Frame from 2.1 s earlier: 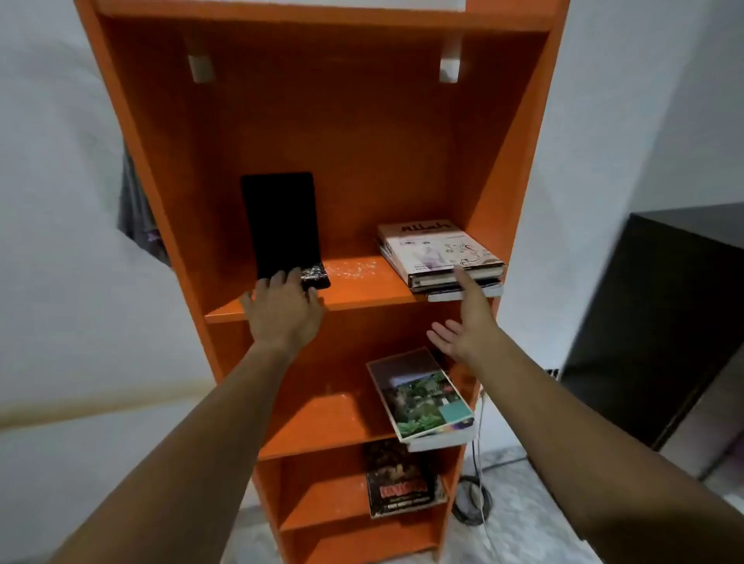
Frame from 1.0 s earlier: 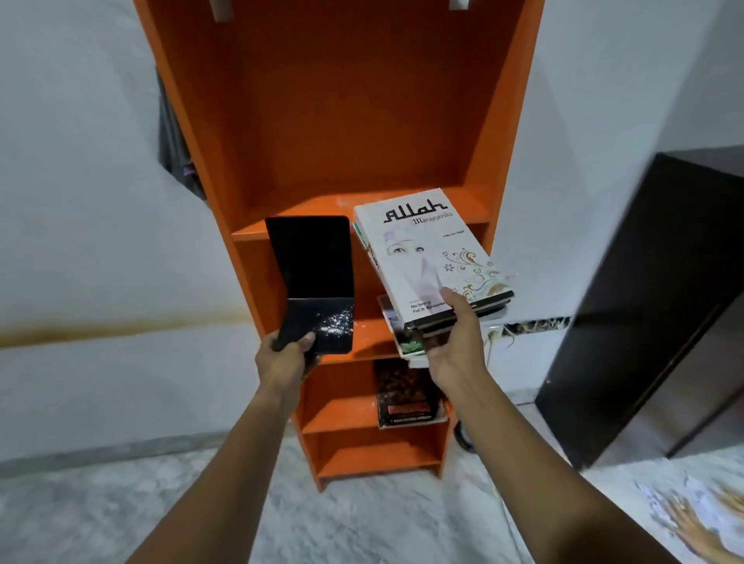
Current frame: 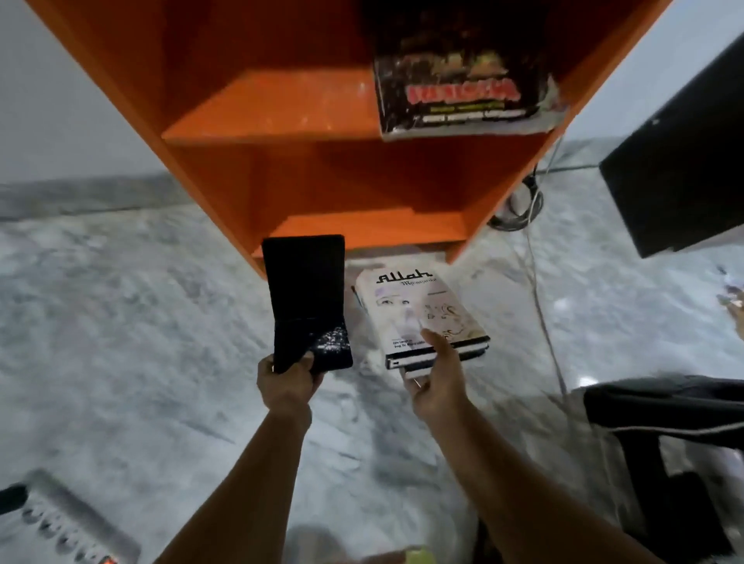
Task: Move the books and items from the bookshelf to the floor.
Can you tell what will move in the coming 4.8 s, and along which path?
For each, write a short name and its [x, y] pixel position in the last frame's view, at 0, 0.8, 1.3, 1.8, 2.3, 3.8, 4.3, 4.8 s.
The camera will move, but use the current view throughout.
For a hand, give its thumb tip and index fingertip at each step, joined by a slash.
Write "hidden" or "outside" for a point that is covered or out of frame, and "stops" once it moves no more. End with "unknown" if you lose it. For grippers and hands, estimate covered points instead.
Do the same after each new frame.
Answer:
black metal bookend: [308, 305] [321, 342] [330, 350] stops
book stack with white "Allah" cover: [418, 314] [390, 335] [415, 313] [415, 313] [415, 313] [415, 313] hidden hidden
book stack with garden photo cover: hidden hidden hidden hidden hidden [418, 326] [428, 370] [347, 317]
worn "Misteri" magazine: [463, 70] [463, 70] [463, 70] [475, 23] outside [308, 304] [402, 316] [405, 335]
left hand: [313, 360]/[292, 355] [325, 364]/[294, 372] [388, 169]/[382, 191] [394, 46]/[403, 112] outside [302, 353]/[303, 326] [386, 355]/[388, 341] [403, 372]/[371, 356]
right hand: [410, 336]/[422, 335] [397, 356]/[419, 382] [463, 126]/[456, 147] [479, 88]/[487, 108] outside [407, 353]/[411, 349] [402, 367]/[404, 382] [437, 399]/[431, 394]

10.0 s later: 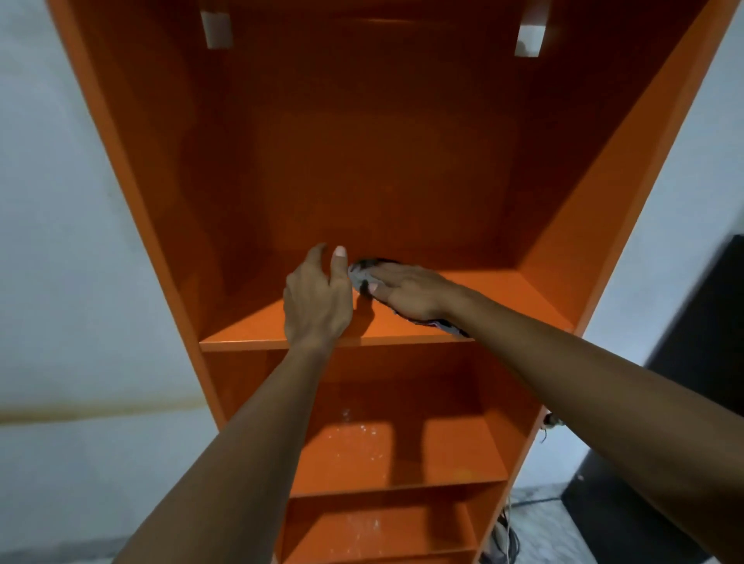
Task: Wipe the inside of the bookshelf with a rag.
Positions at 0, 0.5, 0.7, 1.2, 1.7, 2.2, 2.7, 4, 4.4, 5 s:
gray and purple rag: [381, 283] [388, 360] [378, 310] [333, 279] [274, 273] [251, 360] [423, 334] [467, 450] [465, 414] [418, 399]
left hand: [340, 247]/[325, 244] [275, 307]/[249, 280] [212, 308]/[163, 291] [205, 317]/[194, 286] [208, 317]/[195, 289] [197, 330]/[190, 306] [357, 400]/[345, 322] [392, 464]/[374, 449] [381, 473]/[342, 453] [371, 475]/[336, 457]
right hand: [372, 286]/[365, 269] [385, 348]/[351, 332] [367, 280]/[339, 256] [316, 261]/[326, 285] [246, 253]/[256, 255] [222, 344]/[206, 324] [420, 370]/[427, 325] [444, 439]/[460, 416] [440, 417]/[454, 414] [389, 397]/[390, 385]

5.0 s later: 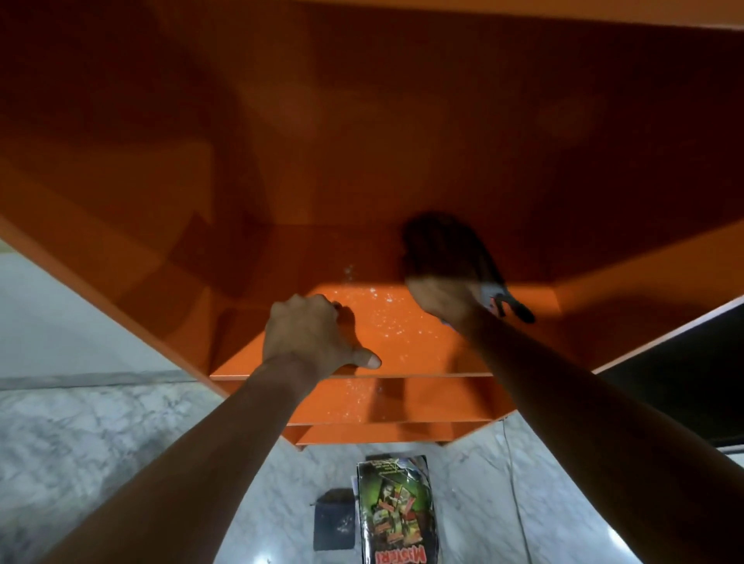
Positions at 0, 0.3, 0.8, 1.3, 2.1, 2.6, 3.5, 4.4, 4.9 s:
gray and purple rag: [457, 258] [386, 274] [377, 358] [355, 315] [279, 289] [240, 377] [247, 354] [472, 397] [451, 397]
left hand: [384, 360]/[332, 330] [381, 360]/[338, 315] [302, 382]/[311, 358] [201, 370]/[209, 367] [208, 353]/[210, 353] [199, 375]/[198, 357] [207, 439]/[184, 379] [367, 419]/[352, 386] [360, 415]/[328, 387]
right hand: [414, 253]/[415, 237] [345, 287]/[333, 268] [361, 384]/[332, 344] [360, 273]/[364, 245] [254, 286]/[264, 261] [249, 406]/[226, 372] [219, 387]/[220, 369] [479, 397]/[496, 385] [440, 398]/[450, 381]

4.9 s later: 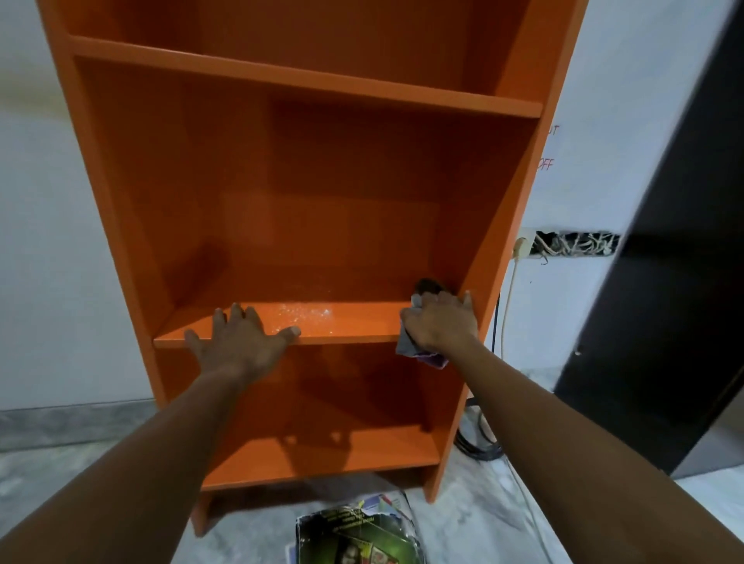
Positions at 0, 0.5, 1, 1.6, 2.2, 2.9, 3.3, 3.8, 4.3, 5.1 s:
gray and purple rag: [421, 326] [415, 286] [331, 276] [277, 347] [287, 302] [218, 299] [179, 349] [365, 335] [447, 335] [442, 360]
left hand: [296, 324]/[253, 304] [312, 329]/[254, 346] [298, 343]/[250, 333] [230, 348]/[211, 335] [158, 319]/[155, 316] [159, 321]/[151, 320] [149, 346]/[136, 323] [303, 400]/[286, 326] [332, 399]/[310, 333] [347, 389]/[353, 320]
right hand: [405, 310]/[417, 319] [398, 278]/[397, 281] [310, 268]/[306, 265] [286, 353]/[247, 333] [276, 288]/[277, 299] [195, 293]/[193, 284] [180, 380]/[165, 350] [361, 350]/[365, 324] [444, 348]/[450, 333] [431, 304]/[440, 314]

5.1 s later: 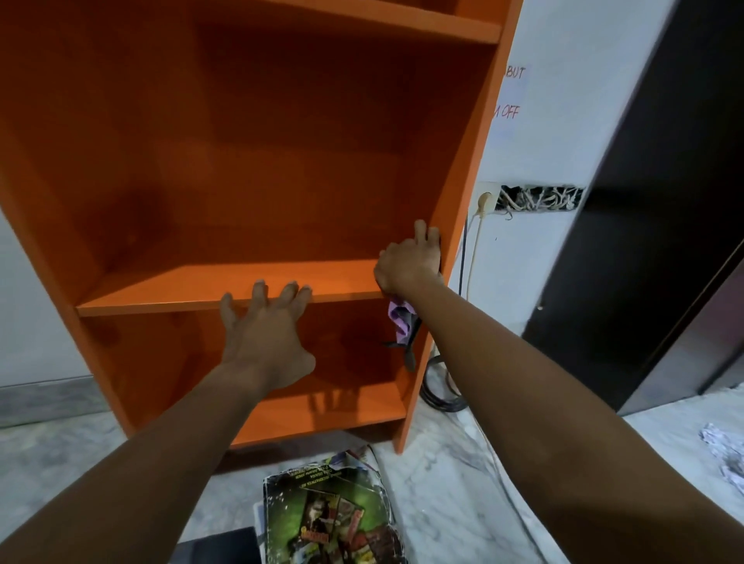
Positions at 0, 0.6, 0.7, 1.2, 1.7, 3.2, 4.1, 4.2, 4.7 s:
gray and purple rag: [403, 317] [378, 408] [373, 402] [365, 383] [271, 356] [162, 456] [331, 277] [371, 275] [389, 343]
left hand: [302, 350]/[306, 278] [317, 393]/[310, 334] [308, 402]/[301, 353] [267, 419]/[256, 418] [236, 425]/[228, 424] [146, 464]/[148, 454] [275, 328]/[263, 279] [281, 331]/[266, 280] [310, 396]/[284, 320]
right hand: [392, 261]/[402, 271] [409, 353]/[400, 380] [398, 351]/[387, 377] [346, 392]/[370, 396] [246, 370]/[257, 350] [166, 486]/[158, 478] [330, 274]/[336, 283] [366, 280]/[372, 275] [393, 323]/[399, 318]

